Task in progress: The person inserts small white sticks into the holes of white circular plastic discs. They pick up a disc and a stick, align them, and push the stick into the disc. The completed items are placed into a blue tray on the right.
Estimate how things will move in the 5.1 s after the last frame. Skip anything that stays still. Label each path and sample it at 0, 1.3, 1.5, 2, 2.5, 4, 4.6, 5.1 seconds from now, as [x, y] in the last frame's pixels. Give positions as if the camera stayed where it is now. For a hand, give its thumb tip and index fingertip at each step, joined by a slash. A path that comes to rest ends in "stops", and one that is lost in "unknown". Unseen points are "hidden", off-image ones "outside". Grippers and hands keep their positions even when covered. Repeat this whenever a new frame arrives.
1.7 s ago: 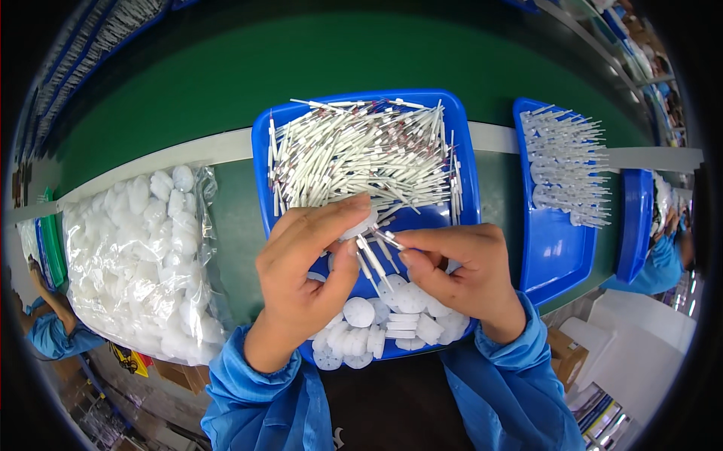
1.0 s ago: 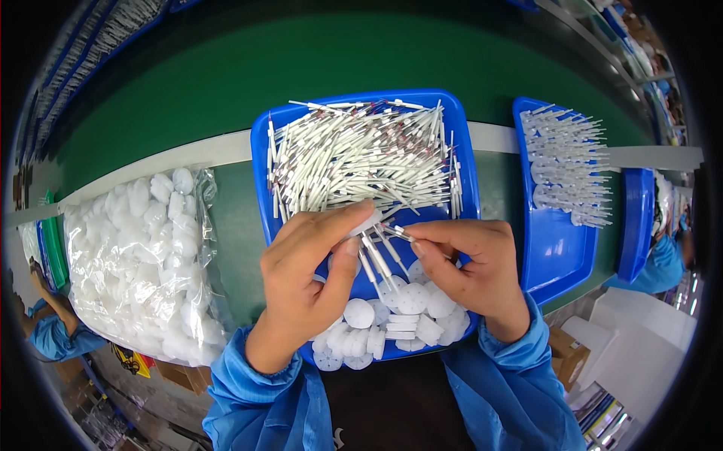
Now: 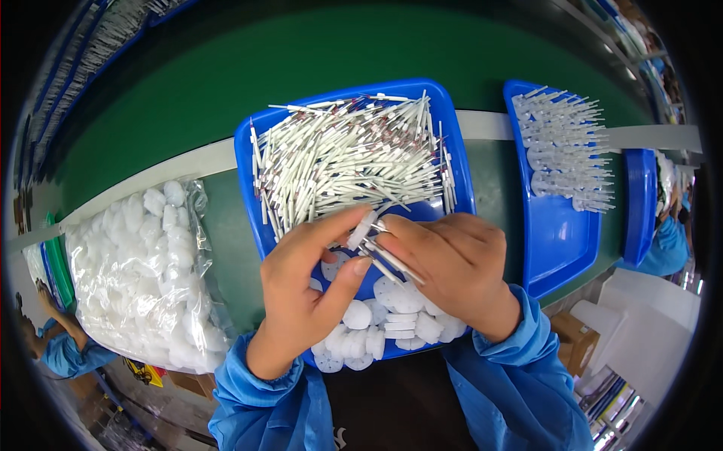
white plastic disc with sticks: [361, 230] [391, 263] [405, 267] [419, 236] [419, 237] [406, 238] [571, 227] [571, 205]
left hand: [366, 258]/[359, 212] [383, 276]/[383, 244] [381, 277]/[388, 237] [383, 252]/[412, 214] [399, 239]/[401, 232] [382, 250]/[380, 242] [358, 258]/[357, 233] [340, 261]/[346, 239]
right hand: [392, 250]/[390, 224] [396, 277]/[401, 249] [417, 272]/[424, 248] [442, 246]/[443, 237] [438, 240]/[441, 231] [426, 247]/[434, 240] [558, 235]/[570, 229] [555, 228]/[563, 222]

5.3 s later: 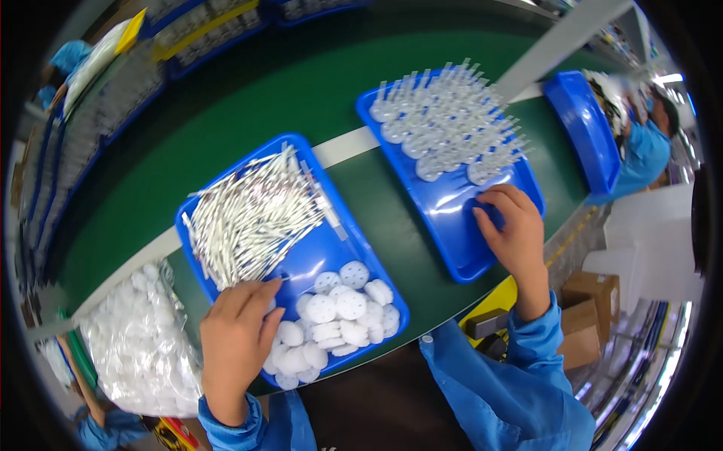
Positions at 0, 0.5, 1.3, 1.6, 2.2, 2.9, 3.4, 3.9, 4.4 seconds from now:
white perforated plastic disc: [263, 300] [268, 298] [226, 245] [240, 253] [236, 247] [250, 248] [254, 254] [260, 258] [269, 258]
small white stick: hidden hidden [260, 243] [278, 249] [271, 246] [274, 244] [264, 244] hidden hidden
left hand: [270, 311]/[272, 287] [269, 313]/[262, 289] [235, 265]/[217, 257] [249, 264]/[221, 237] [246, 257]/[230, 232] [254, 257]/[243, 231] [268, 268]/[245, 238] [277, 270]/[252, 242] [281, 270]/[261, 239]
right hand: [480, 209]/[484, 197] [355, 261]/[348, 255] [275, 248]/[258, 236] [287, 257]/[265, 242] [282, 253]/[267, 240] [274, 255]/[274, 242] [275, 253]/[270, 241] [280, 260]/[264, 235] [283, 259]/[278, 236]

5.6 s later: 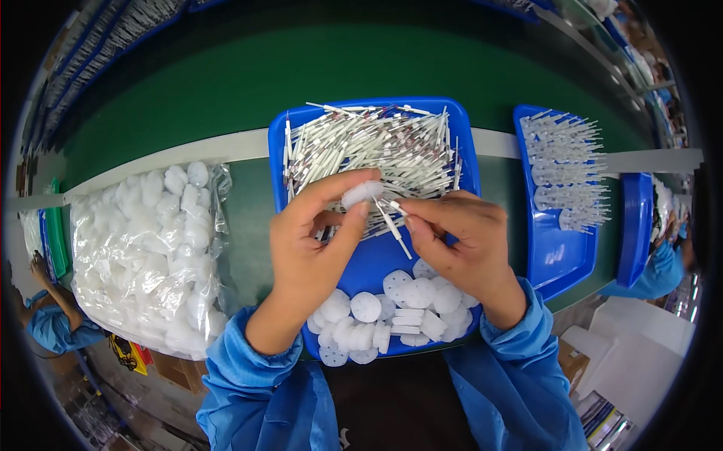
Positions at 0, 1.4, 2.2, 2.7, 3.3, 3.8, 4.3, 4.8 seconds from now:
white perforated plastic disc: [363, 194] [387, 215] [402, 228] [403, 228] [356, 204] [370, 207] [370, 204] [378, 204]
small white stick: [395, 232] hidden hidden hidden [366, 255] [384, 248] [382, 248] [386, 241]
small white stick: [399, 209] [416, 212] hidden hidden [378, 246] [396, 244] [398, 243] [400, 235]
small white stick: hidden hidden hidden hidden hidden [452, 229] [408, 218] [405, 216]
left hand: [363, 207]/[365, 169] [395, 239]/[384, 189] [393, 243]/[404, 210] [394, 244]/[404, 210] [360, 210]/[367, 176] [371, 219]/[379, 184] [369, 219]/[372, 182] [369, 219]/[382, 186]
right hand: [409, 223]/[403, 203] [406, 217]/[414, 196] [404, 236]/[414, 204] [413, 232]/[417, 203] [437, 222]/[436, 216] [434, 240]/[445, 229] [409, 227]/[410, 212] [402, 223]/[407, 213]

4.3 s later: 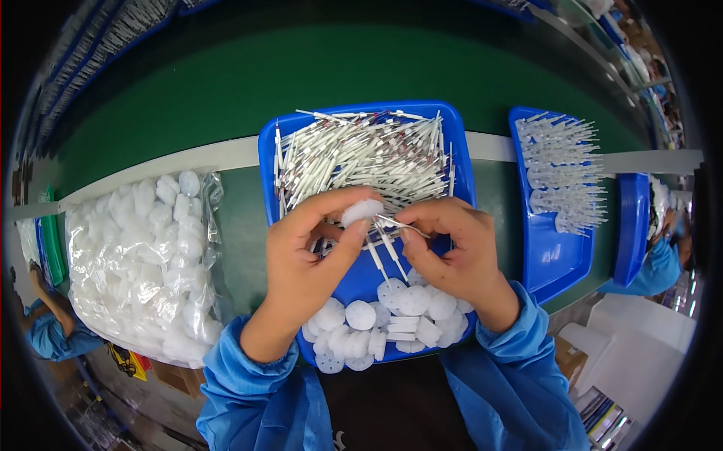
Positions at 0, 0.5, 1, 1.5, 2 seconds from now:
white perforated plastic disc: [363, 212] [371, 212] [371, 219] [385, 223] [393, 236]
small white stick: [376, 257] [380, 250] [394, 254] hidden hidden
small white stick: [402, 225] [399, 223] [392, 211] hidden hidden
left hand: [363, 227]/[365, 190] [362, 226]/[375, 194] [367, 242]/[376, 198] [386, 253]/[377, 200] [387, 251]/[396, 218]

